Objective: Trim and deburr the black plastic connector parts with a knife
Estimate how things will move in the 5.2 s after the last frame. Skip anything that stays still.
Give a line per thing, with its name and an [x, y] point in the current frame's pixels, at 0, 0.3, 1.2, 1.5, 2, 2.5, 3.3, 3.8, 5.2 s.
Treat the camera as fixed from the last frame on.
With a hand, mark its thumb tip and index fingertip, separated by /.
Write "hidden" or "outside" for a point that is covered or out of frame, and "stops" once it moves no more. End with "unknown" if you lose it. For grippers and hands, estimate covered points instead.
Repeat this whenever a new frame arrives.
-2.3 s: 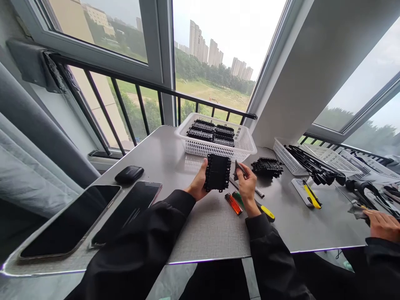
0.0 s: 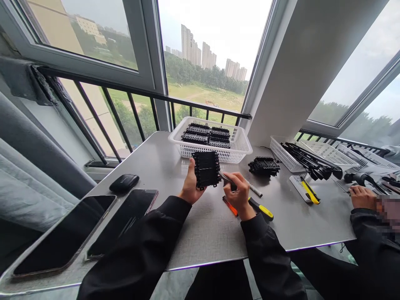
black plastic connector part: [206, 169] [219, 177] [216, 175] [218, 176] [220, 181] [220, 180] [211, 173] [213, 174] [203, 168]
folded gray sandpaper: [227, 180] [232, 176] [225, 181] [225, 179] [228, 178] [225, 181] [222, 185] [220, 191] [224, 186]
left hand: [194, 159]/[213, 158] [211, 166]/[226, 168] [208, 167]/[222, 166] [208, 167]/[223, 167] [213, 170]/[228, 172] [213, 170]/[228, 174] [199, 163]/[218, 165] [201, 162]/[219, 164] [190, 160]/[210, 159]
right hand: [228, 184]/[221, 176] [230, 176]/[228, 167] [219, 181]/[216, 173] [224, 179]/[220, 170] [225, 178]/[222, 168] [222, 180]/[219, 170] [219, 186]/[214, 181] [218, 192]/[212, 192] [222, 187]/[217, 190]

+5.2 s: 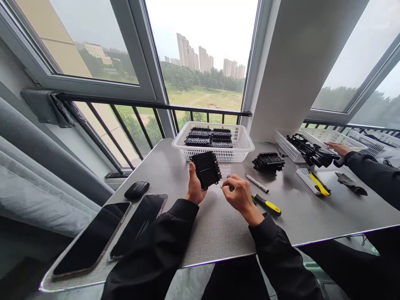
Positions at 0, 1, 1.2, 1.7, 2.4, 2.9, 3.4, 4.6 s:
black plastic connector part: [206, 169] [214, 173] [215, 174] [220, 173] [218, 175] [222, 181] [210, 173] [218, 180]
folded gray sandpaper: [228, 185] [221, 197] [227, 186] [232, 182] [239, 176] [240, 178] [230, 184] [238, 174]
left hand: [193, 162]/[213, 160] [200, 164]/[222, 165] [204, 165]/[224, 166] [213, 168]/[225, 171] [222, 171]/[216, 165] [227, 175]/[221, 169] [213, 166]/[208, 163] [212, 167]/[214, 168]
right hand: [226, 186]/[221, 189] [216, 195]/[208, 193] [225, 185]/[218, 182] [221, 190]/[211, 183] [234, 173]/[230, 169] [236, 174]/[233, 170] [228, 182]/[222, 181] [236, 175]/[232, 169]

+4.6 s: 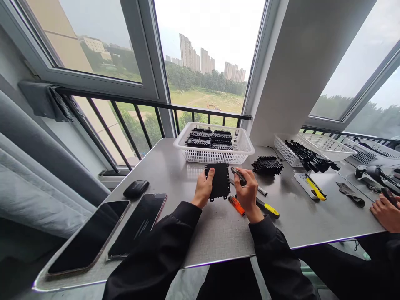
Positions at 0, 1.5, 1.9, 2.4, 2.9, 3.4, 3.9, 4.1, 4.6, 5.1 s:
black plastic connector part: [218, 181] [222, 181] [224, 184] [226, 180] [214, 167] [231, 172] [228, 183] [224, 180] [223, 179] [212, 173]
folded gray sandpaper: [239, 176] [225, 192] [242, 179] [225, 193] [236, 181] [252, 176] [248, 175] [244, 177] [240, 179] [232, 187]
left hand: [213, 168]/[214, 169] [214, 170]/[219, 173] [218, 171]/[222, 172] [210, 170]/[226, 172] [213, 170]/[212, 164] [227, 181]/[227, 169] [232, 185]/[230, 176] [229, 180]/[225, 172] [229, 181]/[224, 172] [219, 173]/[214, 167]
right hand: [236, 176]/[233, 170] [221, 191]/[214, 190] [238, 178]/[236, 172] [221, 193]/[217, 191] [235, 180]/[234, 177] [252, 174]/[252, 171] [245, 172]/[244, 166] [242, 174]/[239, 167] [237, 178]/[233, 171] [230, 186]/[222, 182]

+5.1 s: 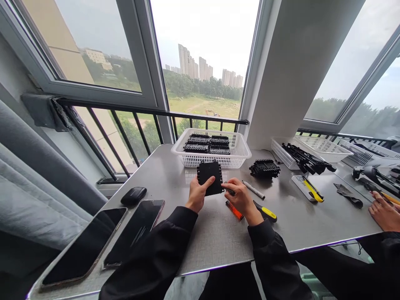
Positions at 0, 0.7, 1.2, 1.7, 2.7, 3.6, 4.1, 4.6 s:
black plastic connector part: [210, 178] [213, 176] [218, 185] [226, 170] [221, 169] [228, 173] stops
folded gray sandpaper: [229, 191] [234, 190] [219, 200] stops
white marker pen: [254, 190] [254, 190] [254, 190] [254, 190] [247, 173] [243, 182] [241, 182] [245, 188]
left hand: [216, 177]/[212, 172] [219, 179]/[212, 173] [208, 187]/[210, 191] [216, 177]/[219, 170] [217, 178]/[213, 172] [222, 182]/[220, 175] stops
right hand: [227, 191]/[220, 187] [232, 191]/[226, 194] [231, 179]/[226, 187] [233, 179]/[232, 179] [246, 175]/[245, 170] [232, 182]/[233, 189] [231, 182]/[233, 190] [234, 184]/[235, 183]

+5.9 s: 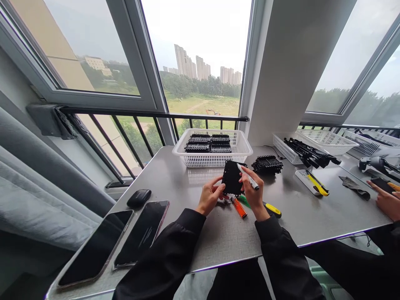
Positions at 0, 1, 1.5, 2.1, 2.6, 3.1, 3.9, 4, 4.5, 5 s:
black plastic connector part: [233, 178] [222, 172] [226, 180] [224, 147] [222, 150] [221, 152] [220, 149] stops
black plastic connector part: [267, 162] [267, 162] [267, 162] [267, 162] [267, 162] [267, 162] [263, 161] [263, 161] [243, 163] [224, 167]
white marker pen: [249, 178] hidden hidden [248, 186] stops
left hand: [227, 184]/[226, 177] [215, 178]/[214, 174] [215, 178]/[216, 184] [215, 144]/[209, 142] unknown
right hand: [244, 175]/[241, 167] [247, 180]/[242, 171] [245, 179]/[241, 179] [234, 146]/[234, 150] unknown

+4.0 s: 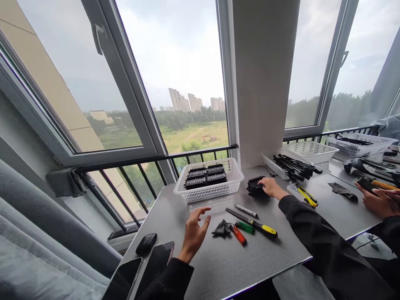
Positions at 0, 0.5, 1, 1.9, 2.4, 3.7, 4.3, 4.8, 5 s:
black plastic connector part: [256, 182] [236, 190] [220, 197] [215, 197] [215, 198] [230, 203] [226, 201] stops
green lighter: [244, 227] [244, 227] [244, 227] [244, 227] [229, 195] [223, 217] [231, 209] [235, 205] [237, 207]
left hand: [210, 215]/[212, 210] [220, 202]/[222, 197] [214, 205]/[213, 199] [208, 205]/[206, 200] [210, 206]/[208, 200] [219, 212]/[220, 206] [219, 209]/[218, 203] stops
right hand: [264, 187]/[258, 186] [240, 200]/[234, 197] [237, 207]/[233, 199] [243, 224]/[243, 225] [223, 201]/[224, 196] [224, 209]/[226, 215] [231, 202]/[233, 209] [237, 197]/[238, 205] [237, 198]/[239, 205]

